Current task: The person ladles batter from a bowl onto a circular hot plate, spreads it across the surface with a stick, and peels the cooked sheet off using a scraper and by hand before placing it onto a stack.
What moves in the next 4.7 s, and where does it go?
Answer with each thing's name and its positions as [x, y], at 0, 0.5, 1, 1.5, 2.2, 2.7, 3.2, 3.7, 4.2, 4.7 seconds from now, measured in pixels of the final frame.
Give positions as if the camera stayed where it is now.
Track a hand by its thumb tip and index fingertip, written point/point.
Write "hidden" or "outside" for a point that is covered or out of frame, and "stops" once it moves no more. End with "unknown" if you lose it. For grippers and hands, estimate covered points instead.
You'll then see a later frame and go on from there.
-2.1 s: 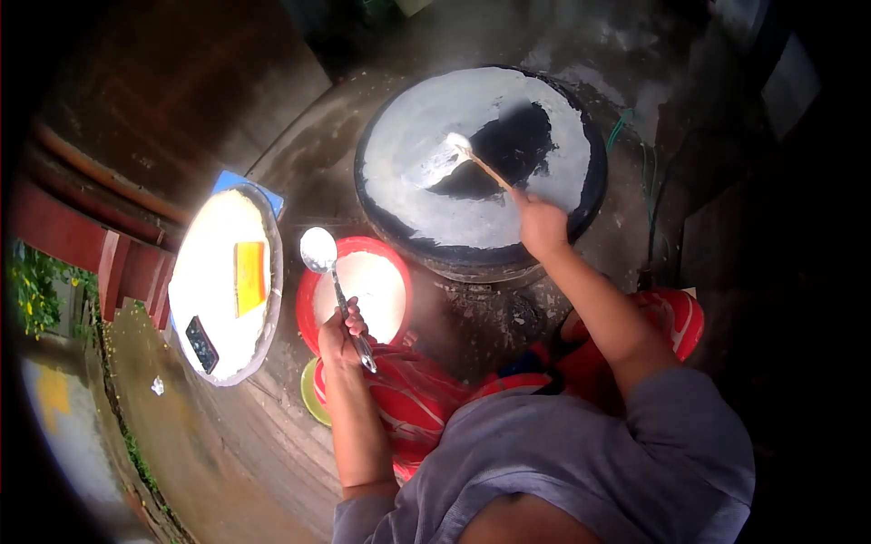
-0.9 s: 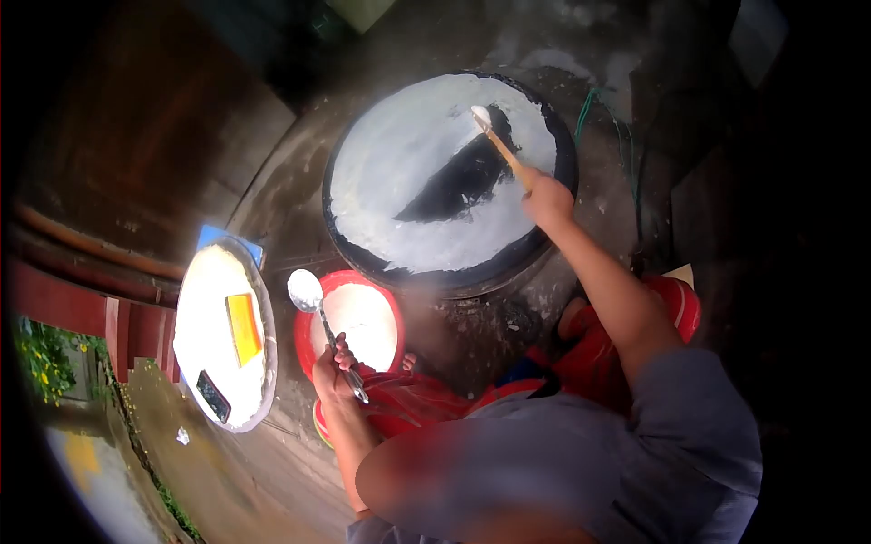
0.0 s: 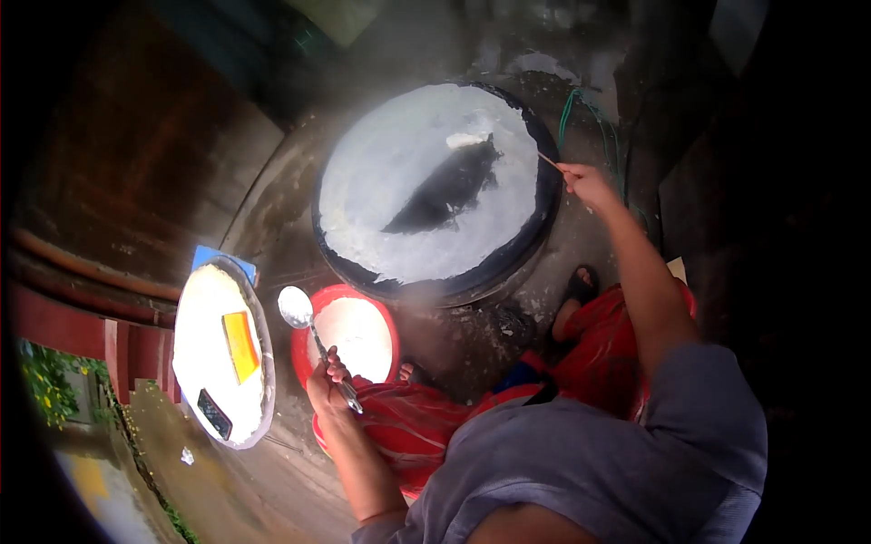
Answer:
wooden spreading stick: [548, 160] [510, 175] [438, 231] [416, 266] [471, 237] [526, 191] [522, 192] [467, 237] [442, 273] [512, 239]
right hand: [562, 174]/[554, 167] [529, 204]/[521, 195] [485, 243]/[475, 235] [480, 290]/[458, 270] [520, 269]/[508, 243] [549, 222]/[546, 209] [553, 223]/[546, 214] [506, 260]/[497, 249] [502, 303]/[483, 282] [551, 286]/[538, 260]

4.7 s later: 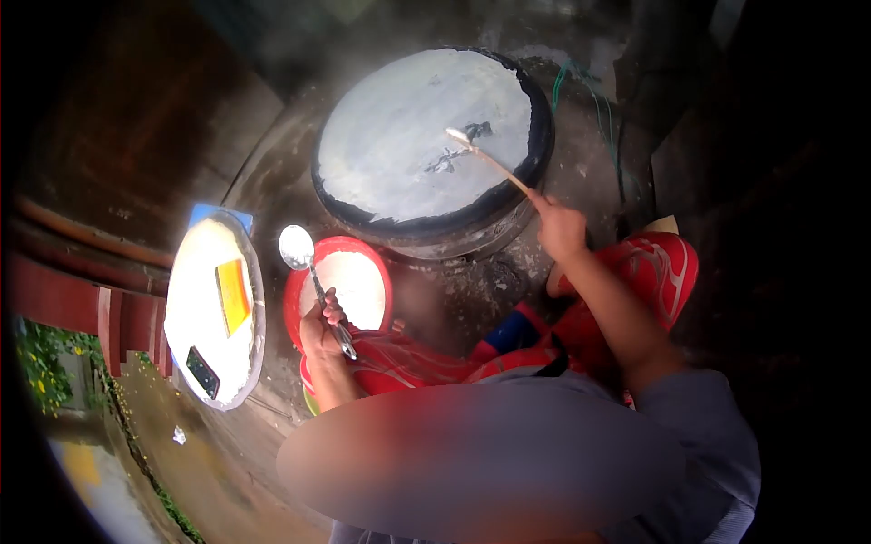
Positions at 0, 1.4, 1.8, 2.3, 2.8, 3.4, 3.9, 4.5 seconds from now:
wooden spreading stick: [506, 174] [502, 198] [486, 204] [516, 199] [479, 217] [456, 172] [428, 144] [463, 115]
metal ladle: [317, 286] [373, 257] [406, 235] [384, 222] [293, 304] [345, 313] stops
left hand: [314, 297]/[330, 288] [368, 282]/[387, 279] [411, 259]/[423, 262] [375, 253]/[398, 232] [284, 322]/[303, 315] [330, 364]/[342, 356] [312, 402]/[303, 387] [332, 386]/[308, 369]
right hand: [545, 221]/[532, 194] [531, 230]/[525, 223] [515, 241]/[507, 227] [532, 213]/[524, 205] [506, 263]/[499, 213] [482, 194]/[474, 178] [450, 167]/[445, 158] [475, 138]/[473, 128]

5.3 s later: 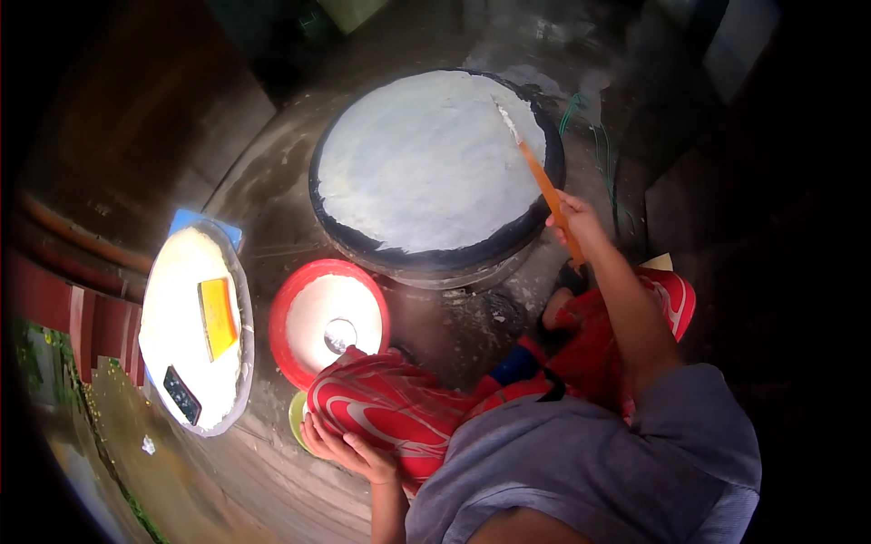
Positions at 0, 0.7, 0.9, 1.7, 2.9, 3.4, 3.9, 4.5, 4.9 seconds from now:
wooden spreading stick: [539, 174] [546, 222] [534, 216] [503, 176] [478, 165] [437, 194] [408, 165] [349, 290] [324, 378]
left hand: [348, 435]/[315, 415] [351, 436]/[319, 416] [352, 436]/[320, 415] [346, 439]/[314, 419] [344, 436]/[310, 416] [342, 436]/[310, 417] [337, 439]/[307, 421] [339, 433]/[320, 434] [352, 446]/[352, 448]
right hand: [563, 204]/[556, 192] [573, 274]/[568, 255] [560, 282]/[556, 252] [529, 216]/[520, 195] [517, 187]/[508, 175] [468, 218]/[455, 209] [423, 190]/[428, 189] [403, 305]/[385, 294] [320, 373]/[314, 371]

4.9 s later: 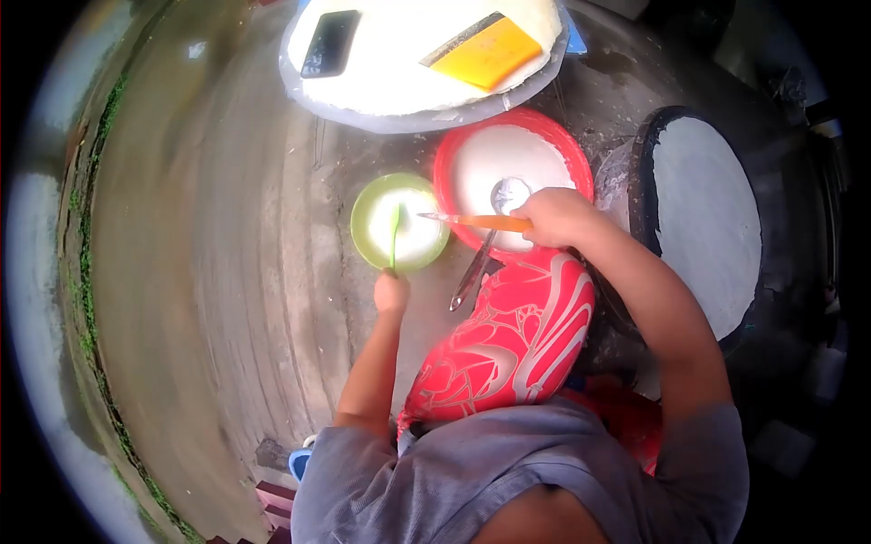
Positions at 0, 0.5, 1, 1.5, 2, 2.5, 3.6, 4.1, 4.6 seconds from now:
wooden spreading stick: [495, 222] [466, 226] [473, 219] [578, 190] [560, 219] stops
yellow scraper with metal blade: [483, 53] [483, 53] [483, 53] [483, 53] [489, 54] [630, 76] [737, 453] [733, 413] [756, 330]
green silicone brush: [395, 239] [393, 238] [394, 238] [395, 251] [396, 263] stops
left hand: [398, 273]/[391, 272] [394, 271]/[399, 280] [395, 272]/[400, 280] [431, 226]/[416, 200] [479, 84]/[477, 79] [625, 112]/[624, 103] [667, 344]/[682, 332] [653, 311]/[666, 290] [627, 283]/[623, 246]
right hand: [533, 232]/[520, 218] [503, 235]/[491, 221] [536, 231]/[511, 222] [583, 262]/[586, 241] [599, 334]/[599, 318] [705, 398]/[712, 388] [725, 478]/[726, 473] [733, 432]/[734, 427] [761, 339]/[769, 348]

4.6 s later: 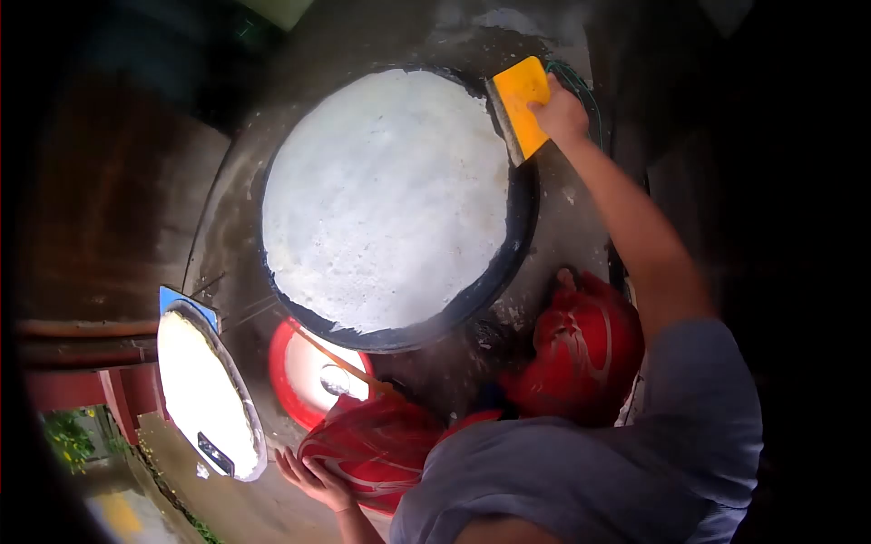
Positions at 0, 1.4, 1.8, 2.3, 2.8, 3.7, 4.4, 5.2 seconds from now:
yellow scraper with metal blade: [520, 109] [280, 336] [407, 129] [516, 249] [401, 374] [273, 306] [397, 373] [278, 333]
thin round white crepe sheet: [385, 200] [385, 200] [385, 200] [385, 200] [385, 200] [385, 200] [385, 200] [357, 172]
left hand: [305, 460]/[288, 449] [299, 457]/[277, 446] [301, 480]/[283, 467] [310, 489]/[292, 476] [311, 497]/[293, 485] [302, 481]/[282, 471] [351, 318]/[350, 318] [282, 245]/[282, 238]
right hand: [530, 105]/[553, 79] [253, 312]/[249, 318] [412, 136]/[422, 113] [516, 258]/[532, 239] [428, 393]/[403, 390] [273, 338]/[260, 319] [417, 387]/[398, 382] [291, 335]/[291, 328]

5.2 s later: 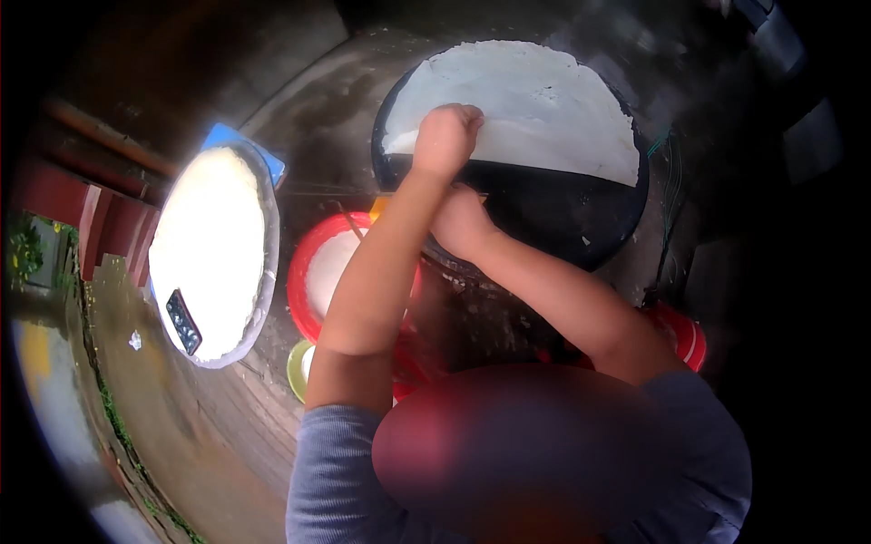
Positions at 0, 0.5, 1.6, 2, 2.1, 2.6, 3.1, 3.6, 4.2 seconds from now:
yellow scraper with metal blade: [381, 208] [476, 265] [588, 316] [606, 298] [594, 241] [280, 52] [212, 268] [266, 290] [265, 296]
thin round white crepe sheet: [514, 116] [523, 121] [512, 167] [483, 159] [435, 150] [243, 161] [136, 236] [188, 270] [186, 266]
left hand: [478, 121]/[478, 115] [486, 191]/[502, 170] [438, 248]/[413, 251] [361, 153]/[361, 148] [312, 146]/[318, 134] [104, 212]/[106, 204] [135, 328]/[123, 310] [204, 350]/[198, 338] [199, 346]/[178, 345]
right hand: [422, 210]/[423, 203] [511, 277]/[498, 260] [634, 311]/[620, 288] [611, 208]/[611, 163] [581, 144]/[601, 65] outside [173, 221]/[169, 217] [231, 261]/[232, 258] [231, 267]/[232, 263]

